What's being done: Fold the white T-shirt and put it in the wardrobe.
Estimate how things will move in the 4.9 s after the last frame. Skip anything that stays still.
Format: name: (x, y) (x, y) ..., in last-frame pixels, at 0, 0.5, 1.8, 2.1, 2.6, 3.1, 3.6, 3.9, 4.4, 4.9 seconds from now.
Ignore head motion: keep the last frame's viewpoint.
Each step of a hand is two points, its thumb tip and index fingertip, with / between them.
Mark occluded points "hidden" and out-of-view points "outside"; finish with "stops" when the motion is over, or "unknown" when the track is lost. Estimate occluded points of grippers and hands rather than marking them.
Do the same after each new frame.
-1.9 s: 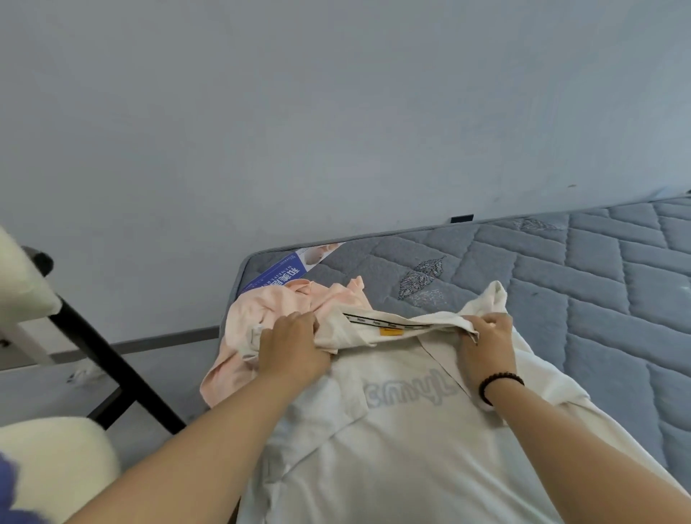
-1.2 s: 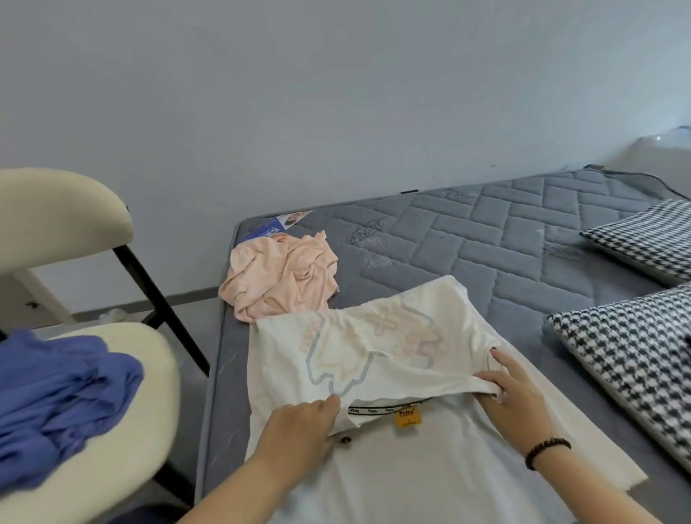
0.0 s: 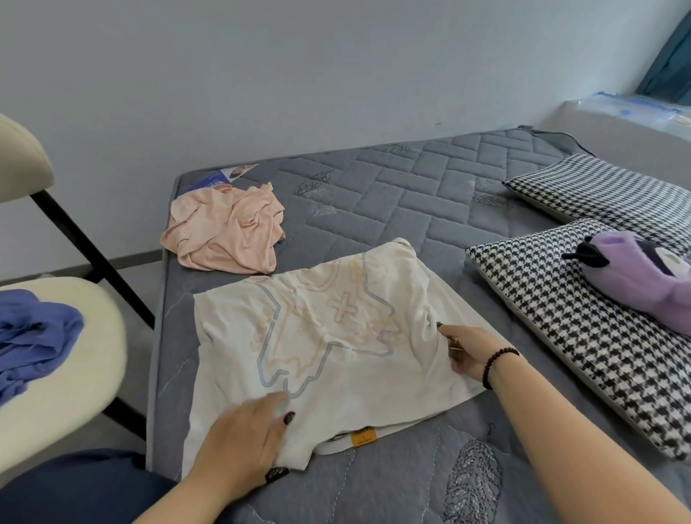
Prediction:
white T-shirt: (329, 357) (333, 353) (335, 359) (337, 363) (323, 357) (350, 348) (322, 353) (319, 353) (276, 370) (262, 385)
left hand: (289, 410)/(287, 399) (272, 397)/(246, 355) (299, 355)/(279, 327) (299, 345)/(282, 327) (420, 371)/(398, 339) (503, 383)/(480, 343) (432, 350)/(443, 345) (361, 360)/(364, 354) (223, 431)/(223, 420) (202, 431)/(192, 445)
right hand: (435, 332)/(435, 335) (487, 341)/(496, 348) (347, 306)/(355, 279) (370, 276)/(384, 260) (390, 272)/(410, 242) (394, 267)/(402, 246) (397, 264)/(402, 257) (372, 239)/(375, 228) (241, 263)/(247, 255) (194, 323)/(194, 293)

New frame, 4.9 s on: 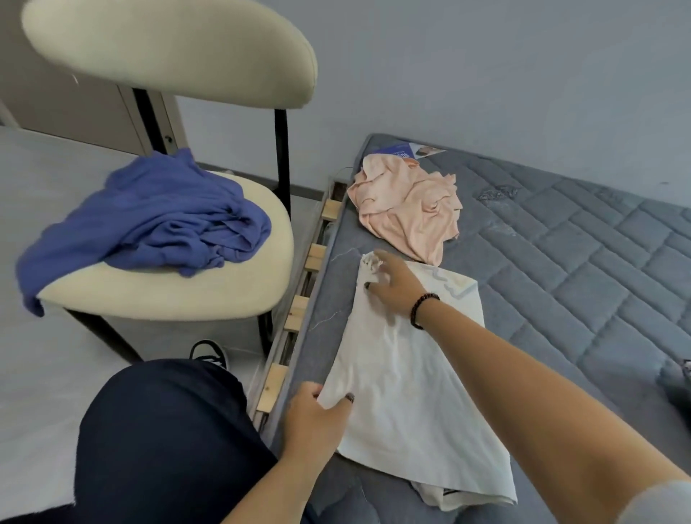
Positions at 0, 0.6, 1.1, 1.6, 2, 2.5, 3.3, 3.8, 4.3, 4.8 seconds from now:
white T-shirt: (410, 378) (414, 371) (425, 384) (459, 396) (432, 330) (419, 331) (403, 349) (236, 285) (81, 163) outside
left hand: (348, 388)/(334, 394) (357, 393)/(350, 407) (358, 412)/(342, 363) (369, 369)/(385, 351) (379, 274)/(388, 273) (392, 317)/(354, 282) (378, 337)/(367, 320) (171, 272)/(169, 260) outside/(8, 144) outside
right hand: (368, 285)/(374, 256) (414, 401)/(424, 355) (481, 448)/(501, 417) (578, 454)/(540, 428) (494, 316)/(489, 312) (440, 332)/(463, 313) (440, 340)/(448, 337) (300, 258)/(303, 259) (144, 149)/(150, 151) outside

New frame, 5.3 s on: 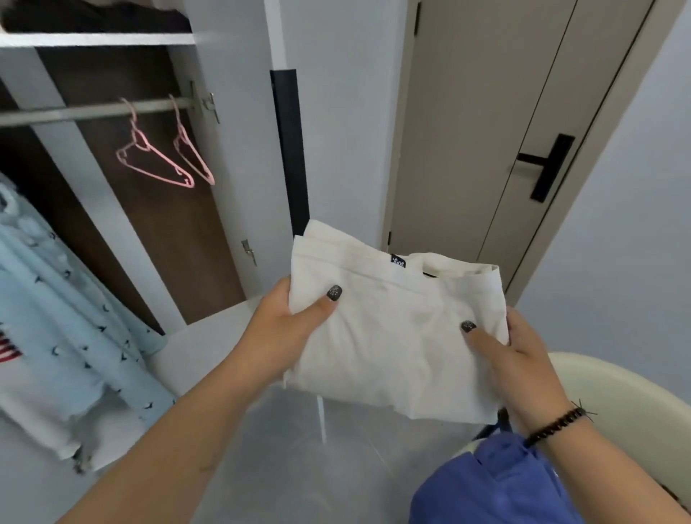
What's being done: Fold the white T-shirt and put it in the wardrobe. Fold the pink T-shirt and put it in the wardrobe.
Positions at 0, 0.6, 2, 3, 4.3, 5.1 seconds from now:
white T-shirt: (397, 330) (194, 198) outside (125, 2) outside hidden
left hand: (336, 288)/(333, 278) (125, 155)/(121, 148) outside (139, 4)/outside (200, 95)/(222, 104) (588, 513)/outside
right hand: (458, 321)/(466, 308) (268, 199)/(264, 172) outside outside (221, 112)/(220, 107) outside

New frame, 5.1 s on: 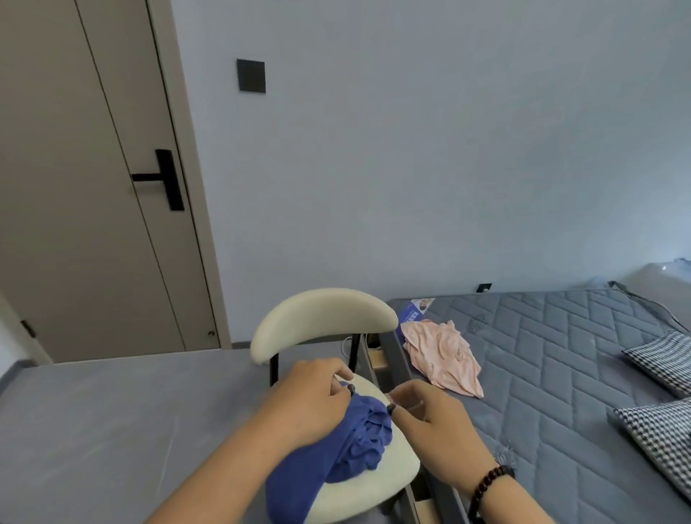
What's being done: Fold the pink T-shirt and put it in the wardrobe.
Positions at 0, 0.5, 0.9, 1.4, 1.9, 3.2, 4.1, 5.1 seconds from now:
pink T-shirt with puppy print: (442, 355) (442, 355) (442, 355) (442, 355) (442, 355) (447, 358) (517, 392) (475, 421)
left hand: (340, 387)/(357, 379) (359, 334)/(372, 331) (385, 322)/(391, 319) (386, 359)/(394, 354) (402, 400)/(408, 393) (471, 426)/(474, 417) (563, 420)/(514, 374) (455, 400)/(457, 404)
right hand: (392, 405)/(386, 398) (397, 345)/(394, 344) (417, 340)/(414, 340) (429, 376)/(428, 373) (436, 392)/(432, 386) (474, 387)/(484, 390) (552, 350)/(548, 354) (511, 413)/(516, 411)

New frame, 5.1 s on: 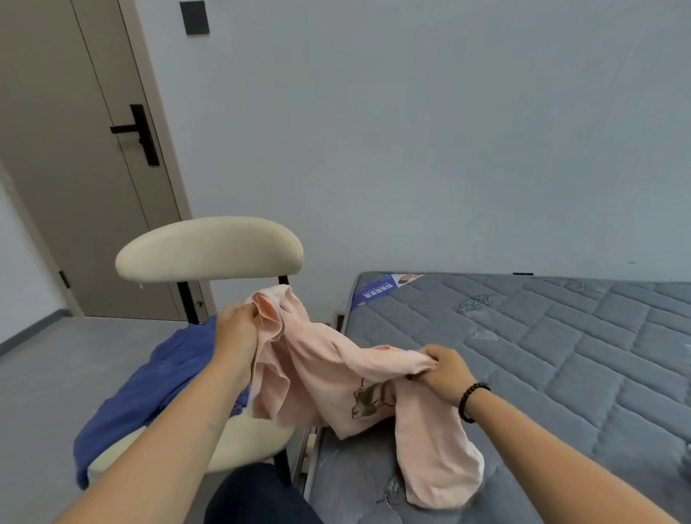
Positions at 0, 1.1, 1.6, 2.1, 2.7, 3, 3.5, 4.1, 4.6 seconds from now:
pink T-shirt with puppy print: (362, 389) (325, 356) (345, 362) (325, 301) (464, 195) (509, 223) (504, 325) (443, 331) (444, 383)
left hand: (263, 309)/(267, 316) (270, 256)/(261, 248) (349, 230)/(352, 229) (262, 112)/(272, 80) outside outside (386, 168)/(338, 168) (389, 206)/(378, 203) (409, 389)/(397, 362)
right hand: (409, 377)/(411, 372) (445, 244)/(432, 253) (352, 201)/(360, 174) (409, 265)/(418, 271) outside outside outside (502, 227)/(503, 205) (434, 378)/(442, 361)

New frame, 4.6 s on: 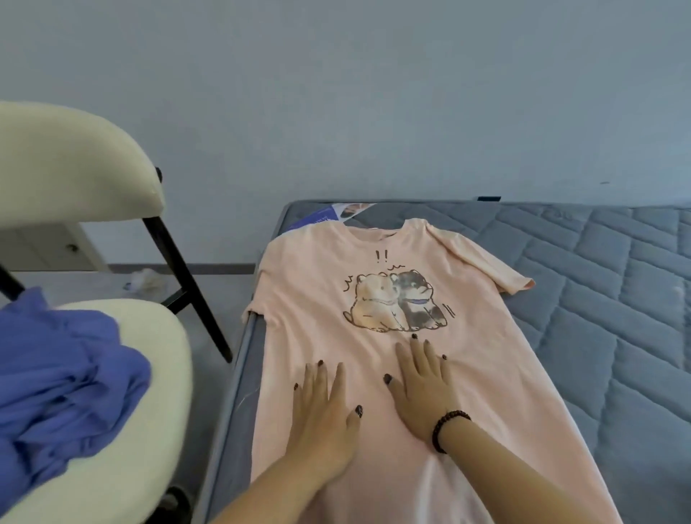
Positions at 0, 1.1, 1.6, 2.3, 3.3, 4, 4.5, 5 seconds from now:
pink T-shirt with puppy print: (399, 362) (408, 455) (417, 506) (395, 416) (372, 339) (384, 346) (406, 324) (443, 304)
left hand: (352, 396)/(333, 352) outside outside (249, 442)/(249, 425) (296, 296)/(304, 272) (306, 314)/(308, 289) (411, 262)/(413, 256) (489, 256)/(488, 257)
right hand: (388, 372)/(399, 339) outside outside (321, 396)/(338, 351) (319, 317)/(326, 286) (392, 287)/(406, 265) (430, 269)/(425, 259) (527, 282)/(524, 280)

